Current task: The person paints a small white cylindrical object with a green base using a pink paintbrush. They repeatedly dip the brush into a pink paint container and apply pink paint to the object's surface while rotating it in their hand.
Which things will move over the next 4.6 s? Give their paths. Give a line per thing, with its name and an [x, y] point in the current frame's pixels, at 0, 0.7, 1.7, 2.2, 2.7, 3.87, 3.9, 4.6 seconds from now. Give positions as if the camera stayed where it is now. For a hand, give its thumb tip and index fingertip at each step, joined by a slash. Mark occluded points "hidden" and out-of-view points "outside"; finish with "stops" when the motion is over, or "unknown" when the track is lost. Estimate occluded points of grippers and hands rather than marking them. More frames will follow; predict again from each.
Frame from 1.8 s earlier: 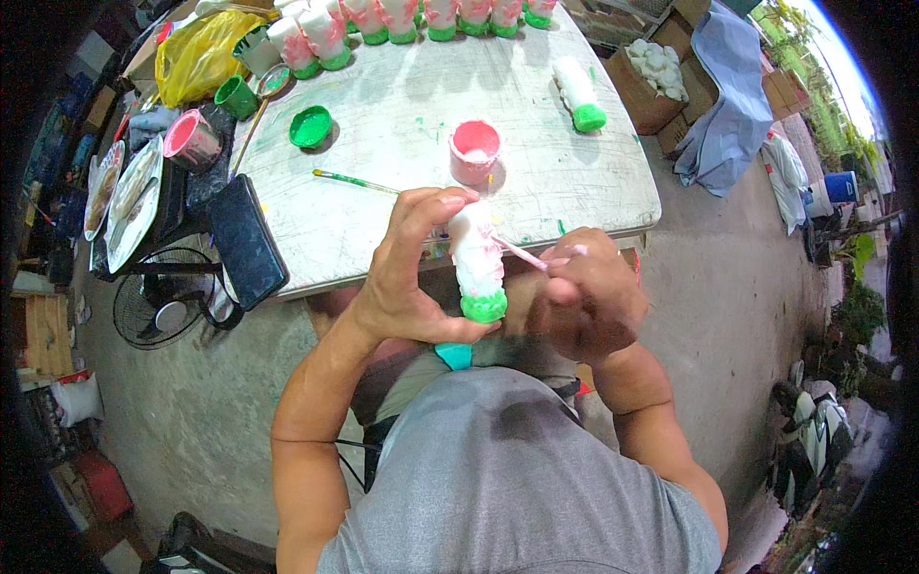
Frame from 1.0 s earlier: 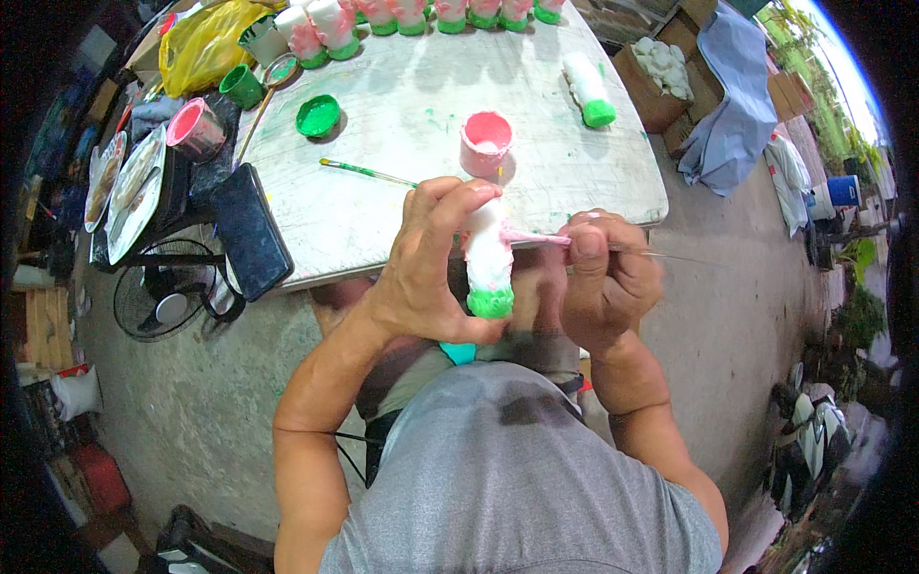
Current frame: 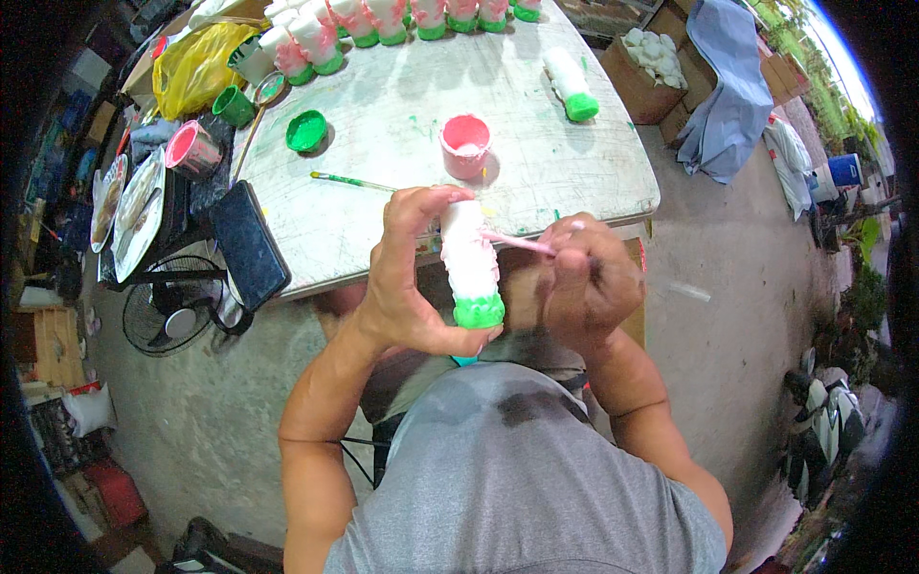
pink paintbrush with clear handle: [582, 261] [586, 312] [601, 248] [600, 257] [610, 263] [588, 352] [587, 352] [601, 331]
left hand: [489, 314]/[454, 190] [482, 309]/[450, 194] [485, 314]/[455, 196] [488, 316]/[454, 194] [495, 319]/[454, 200] [494, 311]/[476, 195] [494, 311]/[477, 195] [495, 318]/[467, 186]
right hand: [561, 248]/[562, 238] [530, 297]/[541, 280] [588, 233]/[569, 243] [581, 242]/[564, 246] [590, 253]/[576, 255] [529, 331]/[546, 314] [527, 332]/[544, 315] [553, 307]/[563, 307]

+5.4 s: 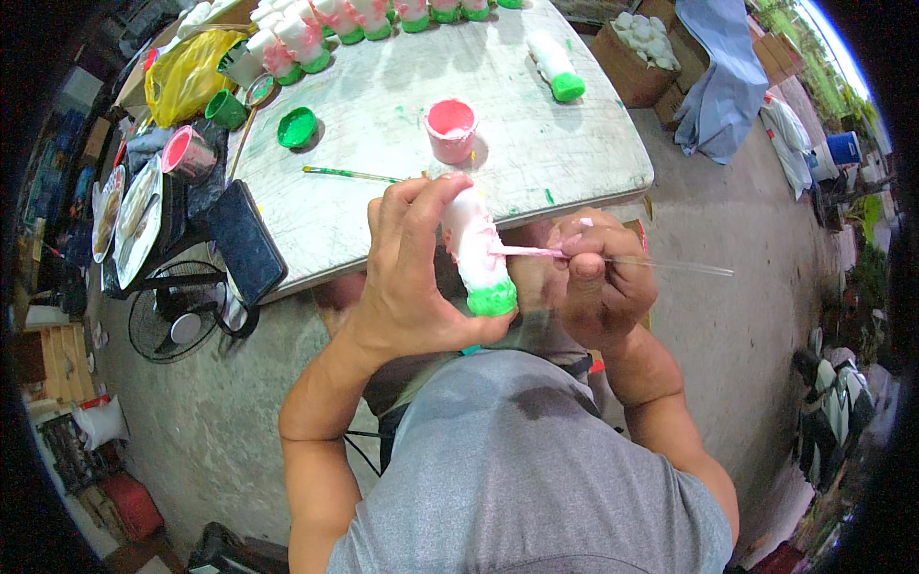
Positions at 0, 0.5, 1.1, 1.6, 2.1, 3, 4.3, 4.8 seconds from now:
pink paintbrush with clear handle: [609, 260] [594, 257] [597, 273] [578, 256] [599, 241] [600, 226] [620, 233] [558, 232]
left hand: [487, 292]/[466, 174] [486, 290]/[474, 172] [487, 299]/[473, 169] [488, 306]/[490, 186] [487, 304]/[486, 181] [494, 300]/[460, 183] [488, 302]/[430, 225] [474, 294]/[482, 305]
right hand: [579, 255]/[570, 245] [568, 245]/[570, 243] [558, 271]/[555, 255] [534, 251]/[544, 251] [574, 233]/[568, 234] [575, 218]/[562, 231] [634, 220]/[610, 225] [507, 277]/[515, 207]

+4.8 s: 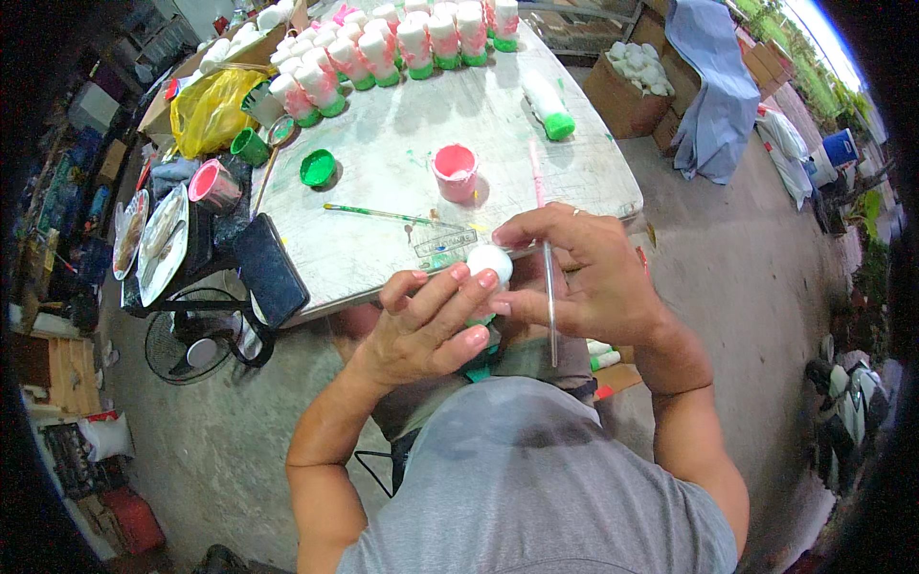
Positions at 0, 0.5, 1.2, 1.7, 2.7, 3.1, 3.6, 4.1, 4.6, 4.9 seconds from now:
white candle with green base: [488, 268] [479, 217] [505, 31] [502, 39] stops
white candle with green base: [549, 106] [549, 106] [549, 106] [545, 111] [518, 263] [461, 280] [374, 270] [413, 248] [426, 241] [439, 255]
pink paintbrush with clear handle: [549, 258] [539, 211] [542, 1] [563, 58] [576, 255] [550, 232] [510, 137] [535, 131] [568, 141] [567, 228]
left hand: [480, 319]/[484, 324] [450, 282]/[447, 268] [443, 254]/[387, 198] [442, 255]/[388, 200] [520, 315]/[495, 211] [492, 342]/[401, 211] [347, 307]/[368, 210] [448, 310]/[387, 187] [457, 299]/[385, 184] [465, 315]/[378, 198]
right hand: [505, 299]/[511, 238] [493, 233]/[494, 161] [502, 22]/[522, 12] [527, 86]/[551, 70] [500, 296]/[545, 202] [523, 288]/[518, 226] [472, 148]/[493, 147] [507, 133]/[519, 140] [575, 138]/[557, 133] [581, 228]/[563, 220]

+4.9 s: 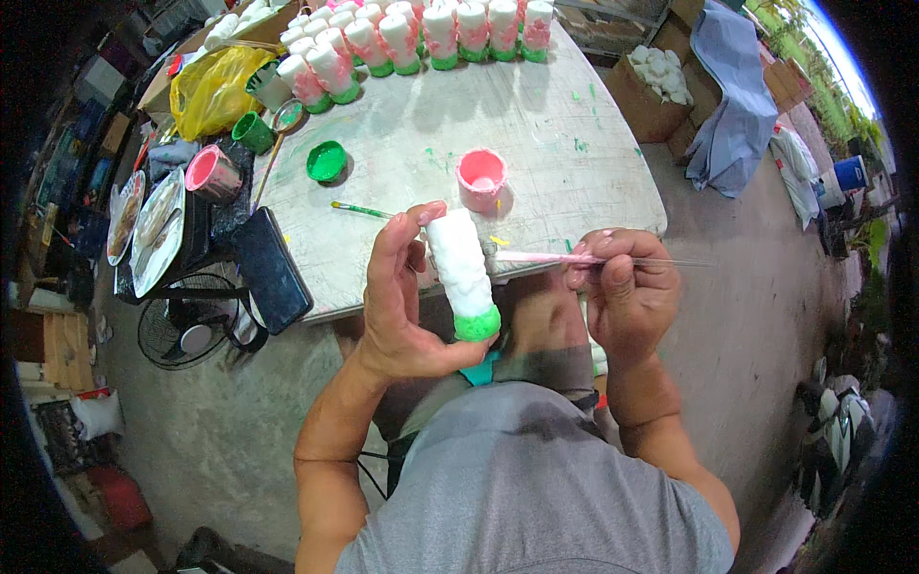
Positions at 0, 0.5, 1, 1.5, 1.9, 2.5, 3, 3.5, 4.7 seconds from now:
white candle with green base: [464, 276] [475, 281] [484, 287] [488, 290] [490, 298] [491, 315] [492, 312] [496, 317] [500, 314]
pink paintbrush with clear handle: [603, 260] [599, 261] [600, 261] [602, 264] [611, 276] [614, 257] [595, 322] [606, 252] [606, 294]
left hand: [481, 333]/[400, 208] [486, 338]/[416, 218] [494, 343]/[421, 228] [497, 347]/[431, 229] [493, 351]/[443, 231] [495, 362]/[475, 245] [495, 359]/[473, 241] [501, 362]/[483, 250] [504, 366]/[457, 239]
right hand: [619, 263]/[599, 249] [600, 257]/[589, 256] [595, 258]/[581, 259] [607, 257]/[591, 260] [613, 271]/[600, 268] [595, 254]/[583, 255] [577, 331]/[578, 310] [592, 247]/[580, 250] [605, 293]/[590, 284]

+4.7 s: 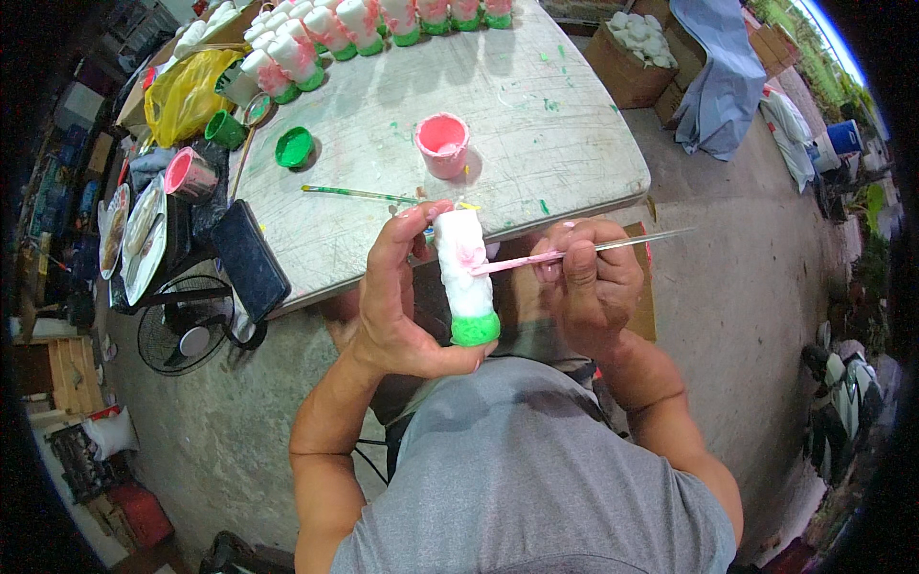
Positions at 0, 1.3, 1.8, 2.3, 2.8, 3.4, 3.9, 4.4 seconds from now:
pink paintbrush with clear handle: [582, 251] [581, 328] [585, 273] [584, 238] [589, 245] [580, 330] [579, 226] [586, 232]
left hand: [483, 335]/[415, 206] [490, 308]/[420, 207] [485, 301]/[426, 219] [487, 305]/[427, 214] [495, 313]/[428, 207] [499, 301]/[409, 210] [485, 302]/[421, 210] [484, 298]/[430, 205]
right hand: [579, 249]/[564, 242] [533, 319]/[548, 302] [568, 265]/[563, 261] [573, 223]/[566, 237] [577, 231]/[569, 242] [521, 311]/[544, 303] [565, 213]/[559, 224] [569, 216]/[564, 226]

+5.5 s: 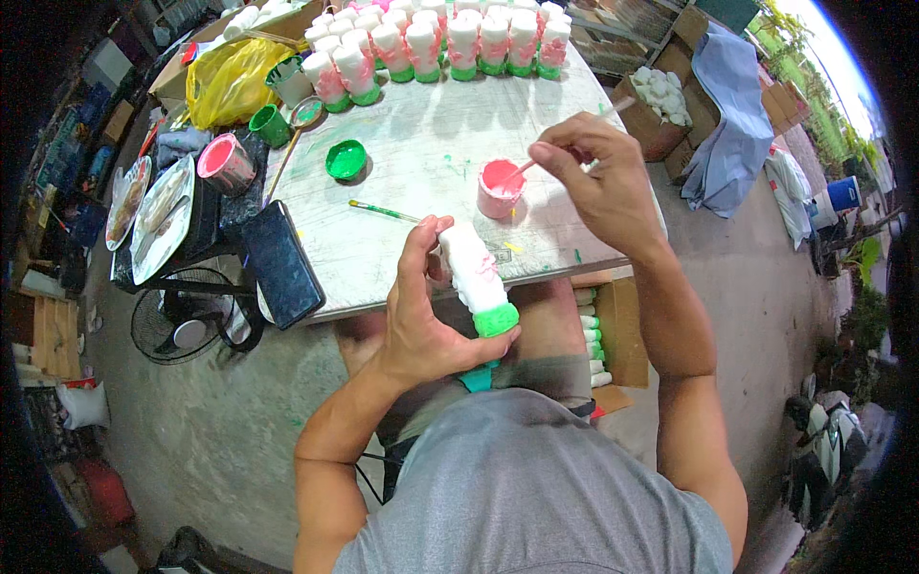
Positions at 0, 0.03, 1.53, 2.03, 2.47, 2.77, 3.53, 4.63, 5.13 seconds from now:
white candle with green base: [477, 278] [476, 278] [476, 285] [481, 287] [481, 290] [483, 290] [490, 296] stops
pink paintbrush with clear handle: [566, 142] [573, 145] [581, 361] [592, 293] [589, 272] [591, 269] [592, 265] [606, 269] [607, 276]
left hand: [502, 329]/[427, 213] [502, 330]/[427, 214] [497, 307]/[457, 258] [506, 310]/[441, 240] [513, 312]/[441, 240] [510, 311]/[444, 239] [516, 329]/[449, 256] [518, 324]/[464, 251] [513, 319]/[466, 251]
right hand: [534, 155]/[540, 151] [540, 157]/[545, 153] [526, 331]/[545, 335] [586, 291]/[591, 287] [583, 260]/[580, 264] [586, 252]/[582, 261] [595, 252]/[585, 256] [599, 260]/[595, 262] [597, 265]/[596, 264]

